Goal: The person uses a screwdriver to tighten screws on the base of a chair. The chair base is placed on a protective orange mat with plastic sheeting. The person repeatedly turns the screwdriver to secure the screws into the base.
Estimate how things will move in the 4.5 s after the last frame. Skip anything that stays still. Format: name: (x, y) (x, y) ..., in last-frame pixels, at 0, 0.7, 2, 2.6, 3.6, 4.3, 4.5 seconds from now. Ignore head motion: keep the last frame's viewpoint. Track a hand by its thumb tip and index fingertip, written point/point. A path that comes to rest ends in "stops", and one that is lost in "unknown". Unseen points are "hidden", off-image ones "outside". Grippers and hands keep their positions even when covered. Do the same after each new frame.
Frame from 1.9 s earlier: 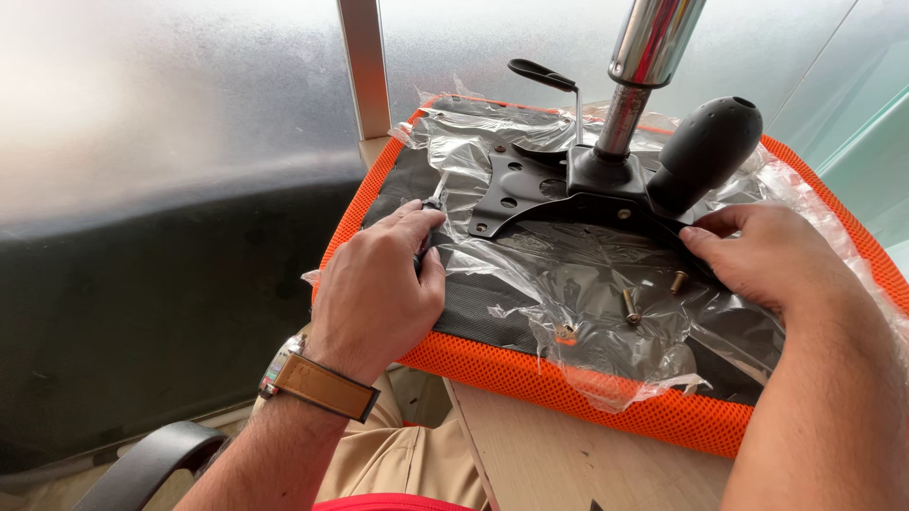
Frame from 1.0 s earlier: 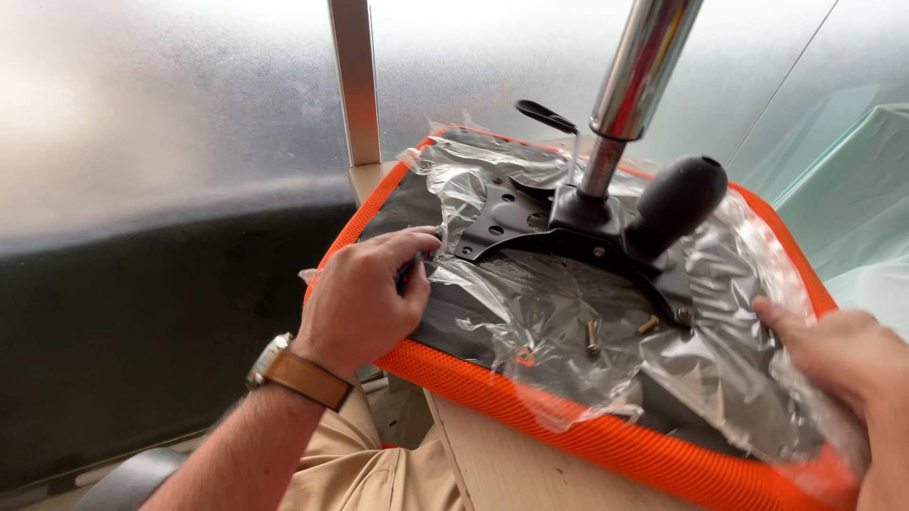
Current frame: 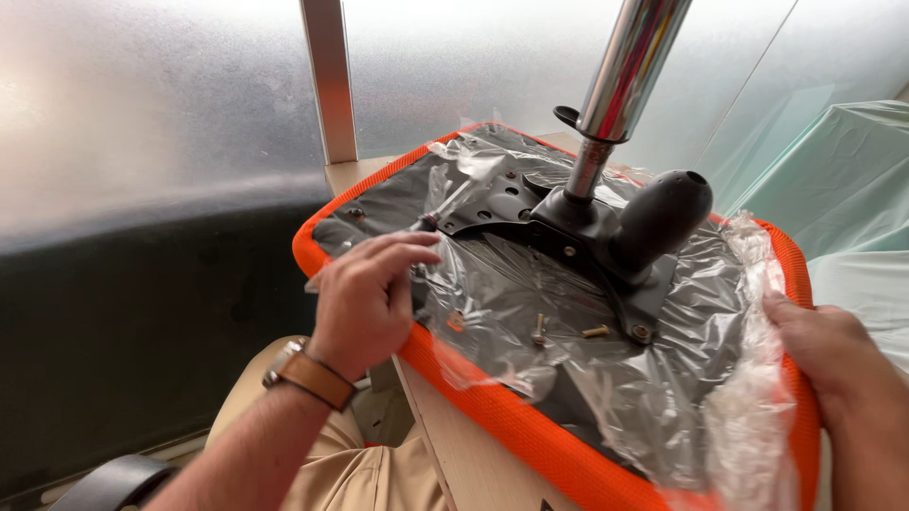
orange mesh chair seat with metal mechanism: (565, 277) (562, 286) (550, 303) (526, 296) (521, 314) stops
red and black screwdriver: (423, 227) (426, 248) (399, 224) (399, 193) (387, 140) (430, 179) (433, 179)
brass-colored screw: (641, 334) (641, 334) (641, 334) (641, 334) (641, 334) (431, 311) (431, 310)
left hand: (401, 270)/(433, 260) (408, 284)/(430, 281) (384, 237)/(401, 242) (389, 223)/(412, 215) (349, 18)/(354, 22) (424, 109)/(442, 91) (421, 121)/(441, 90)
right hand: (769, 293)/(753, 320) (784, 268)/(862, 310) (773, 377)/(833, 416) (664, 399)/(723, 447) (488, 251)/(502, 220) (422, 241)/(427, 230) (427, 241)/(429, 209)

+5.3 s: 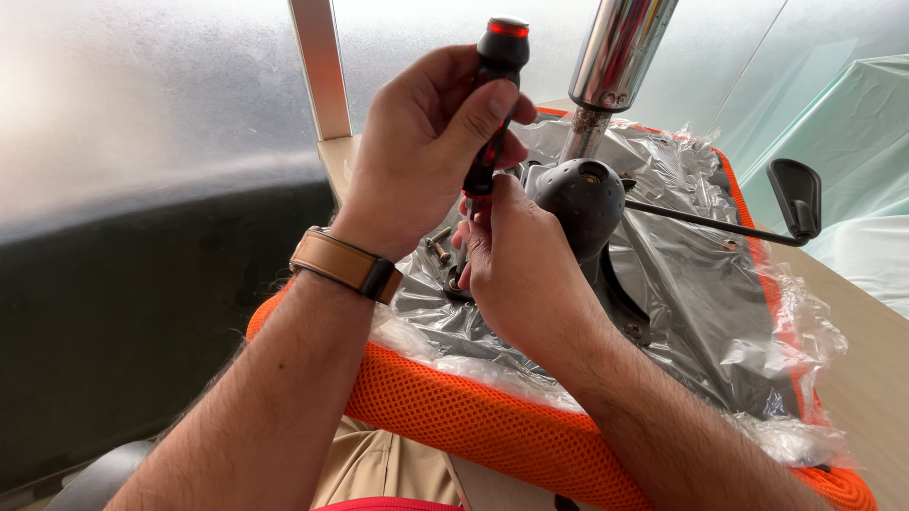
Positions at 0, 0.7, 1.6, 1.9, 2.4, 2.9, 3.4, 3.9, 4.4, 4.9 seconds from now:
red and black screwdriver: (486, 149) (462, 108) (473, 142) (449, 92) (487, 150) (483, 148) (482, 148) (495, 103) (465, 126) (477, 142)
left hand: (501, 94)/(508, 71) (524, 105)/(455, 72) (487, 43)/(516, 39) (539, 75)/(449, 31) (510, 81)/(518, 57) (509, 70)/(508, 30) (497, 70)/(523, 34) (531, 104)/(502, 50) (433, 42)/(480, 2) (498, 83)/(442, 4)
right hand: (465, 220)/(467, 211) (455, 231)/(449, 238) (456, 235)/(456, 255) (450, 241)/(449, 251) (454, 240)/(454, 236) (451, 240)/(455, 256) (451, 248)/(465, 255) (431, 213)/(474, 165) (459, 150)/(468, 143) (444, 147)/(470, 127)

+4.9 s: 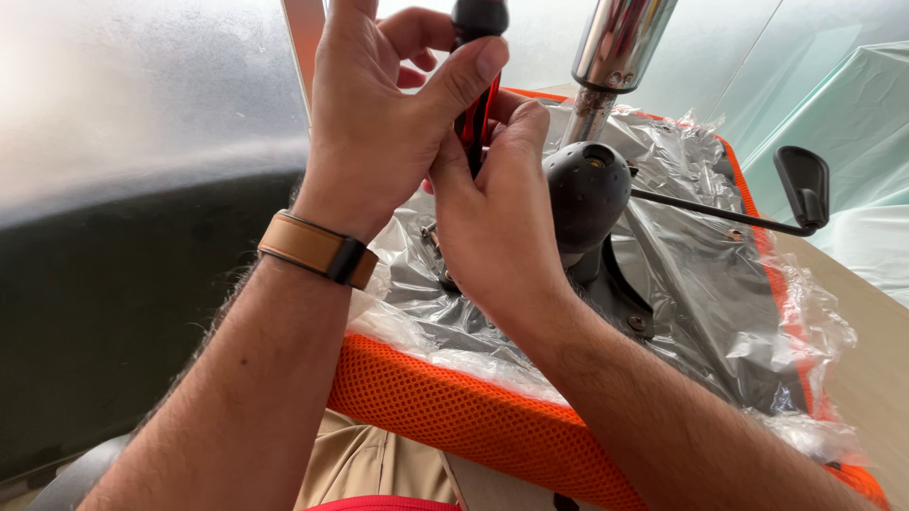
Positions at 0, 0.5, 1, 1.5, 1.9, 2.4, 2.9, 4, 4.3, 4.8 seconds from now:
red and black screwdriver: (473, 125) (459, 114) (451, 113) (464, 138) (464, 136) (462, 132) (472, 118) (465, 114) (454, 85) (445, 72)
left hand: (495, 59)/outside (464, 30)/outside (450, 11)/(466, 3) (500, 56)/(487, 33) (506, 62)/(473, 20) (485, 54)/(515, 2) (459, 11)/(502, 5) (436, 29)/(467, 18) (506, 53)/outside (490, 35)/(453, 6)
right hand: (438, 130)/(466, 109) (424, 131)/(431, 128) (419, 150)/(434, 145) (426, 158)/(457, 155) (426, 156)/(430, 149) (425, 156)/(427, 160) (431, 150)/(437, 152) (456, 147)/(439, 149) (441, 173)/(437, 135) (438, 171)/(428, 141)

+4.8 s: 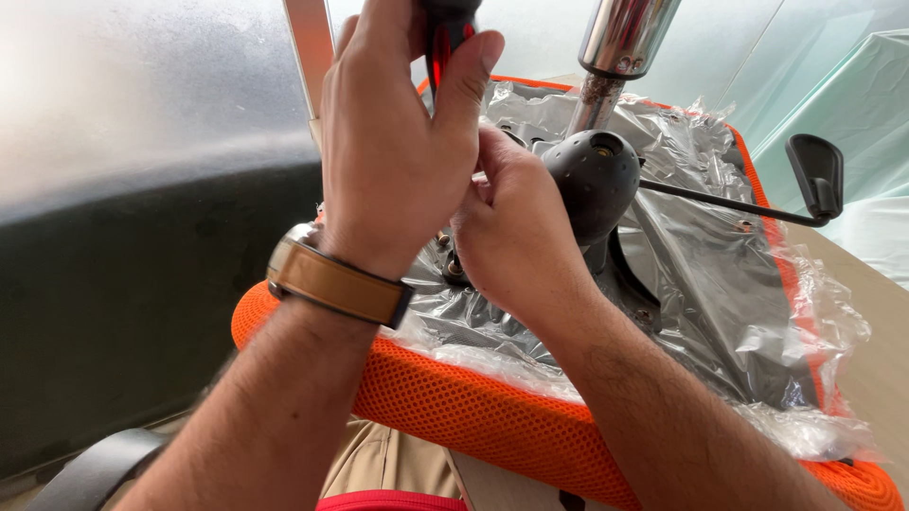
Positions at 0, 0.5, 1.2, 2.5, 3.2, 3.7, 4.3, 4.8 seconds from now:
red and black screwdriver: (446, 64) (475, 117) (448, 55) (475, 128) (467, 113) (481, 119) (464, 117) (444, 129)
left hand: (492, 24)/outside (493, 41)/(500, 13) (488, 38)/(451, 22) (515, 53)/outside outside (504, 48)/outside (494, 47)/outside (496, 51)/(424, 21)
right hand: (439, 166)/(430, 136) (440, 152)/(440, 157) (440, 154)/(443, 149) (437, 167)/(435, 155) (441, 170)/(431, 160) (451, 157)/(446, 149) (428, 143)/(456, 110) (436, 134)/(487, 89)

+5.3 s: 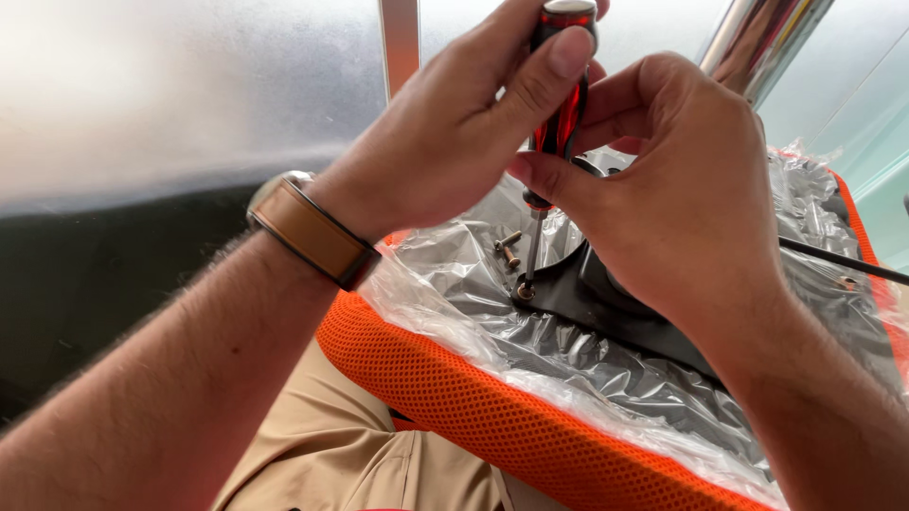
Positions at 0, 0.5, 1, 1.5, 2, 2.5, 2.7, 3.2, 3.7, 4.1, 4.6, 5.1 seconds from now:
red and black screwdriver: (550, 142) (544, 145) (543, 162) (559, 151) (541, 167) (515, 171) (515, 172) (527, 185) (541, 174) (538, 139) (534, 176) (565, 165)
brass-colored screw: (525, 290) (522, 293) (519, 305) (523, 305) (517, 305) (520, 303) (522, 299) (530, 300) (523, 299) (521, 299) (532, 302) (543, 306)
left hand: (573, 54)/(572, 38) (541, 50)/(603, 4) (608, 69)/(560, 35) (575, 87)/(603, 16) (587, 100)/(548, 20) (567, 84)/(507, 40) (568, 105)/(495, 51) (583, 107)/(527, 48) (576, 105)/(569, 21) (596, 116)/(578, 18) (571, 102)/outside (591, 96)/(590, 3)
right hand: (522, 165)/(581, 125) (523, 174)/(562, 163) (513, 174)/(567, 121) (521, 160)/(520, 150) (504, 180)/(539, 175) (494, 196)/(525, 174) (499, 191)/(532, 182) (500, 206)/(529, 174) (518, 205)/(530, 177) (524, 196)/(525, 183) (500, 202)/(528, 143) (534, 190)/(537, 156)

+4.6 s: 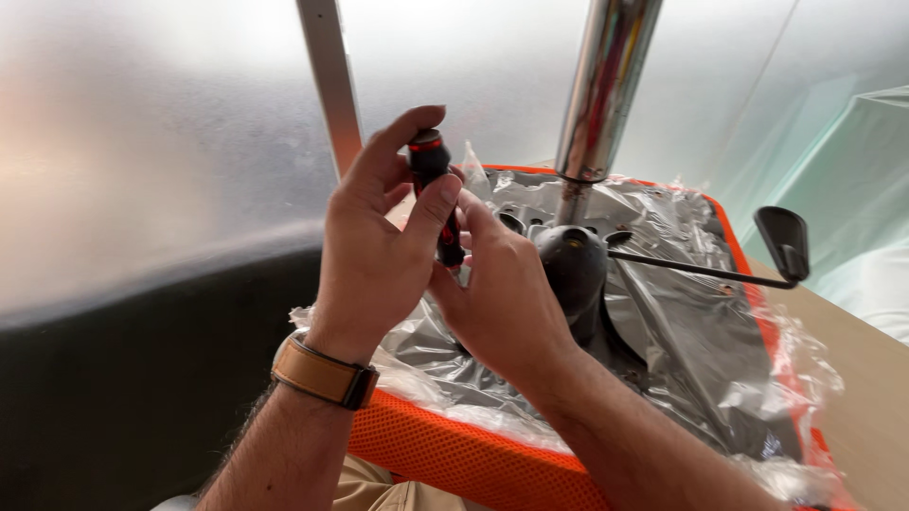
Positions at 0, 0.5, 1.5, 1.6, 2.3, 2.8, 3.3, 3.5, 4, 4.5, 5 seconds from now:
red and black screwdriver: (446, 234) (469, 222) (459, 227) (454, 220) (457, 236) (466, 236) (457, 230) (459, 226) (466, 224) (457, 225) (449, 222)
left hand: (459, 178)/(441, 105) (467, 176)/(457, 109) (483, 168)/(445, 104) (484, 169)/(460, 105) (474, 160)/(457, 128) (496, 167)/(462, 134) (454, 155)/(484, 94) (461, 153)/(491, 119) (489, 155)/(487, 125) (469, 168)/(455, 143) (461, 179)/(435, 129)
right hand: (426, 257)/(442, 206) (454, 242)/(454, 214) (445, 244)/(472, 214) (447, 243)/(471, 224) (432, 267)/(471, 228) (447, 254)/(462, 239) (429, 245)/(451, 229) (432, 238)/(455, 227) (442, 232)/(453, 215) (431, 240)/(430, 241) (425, 241)/(426, 251)

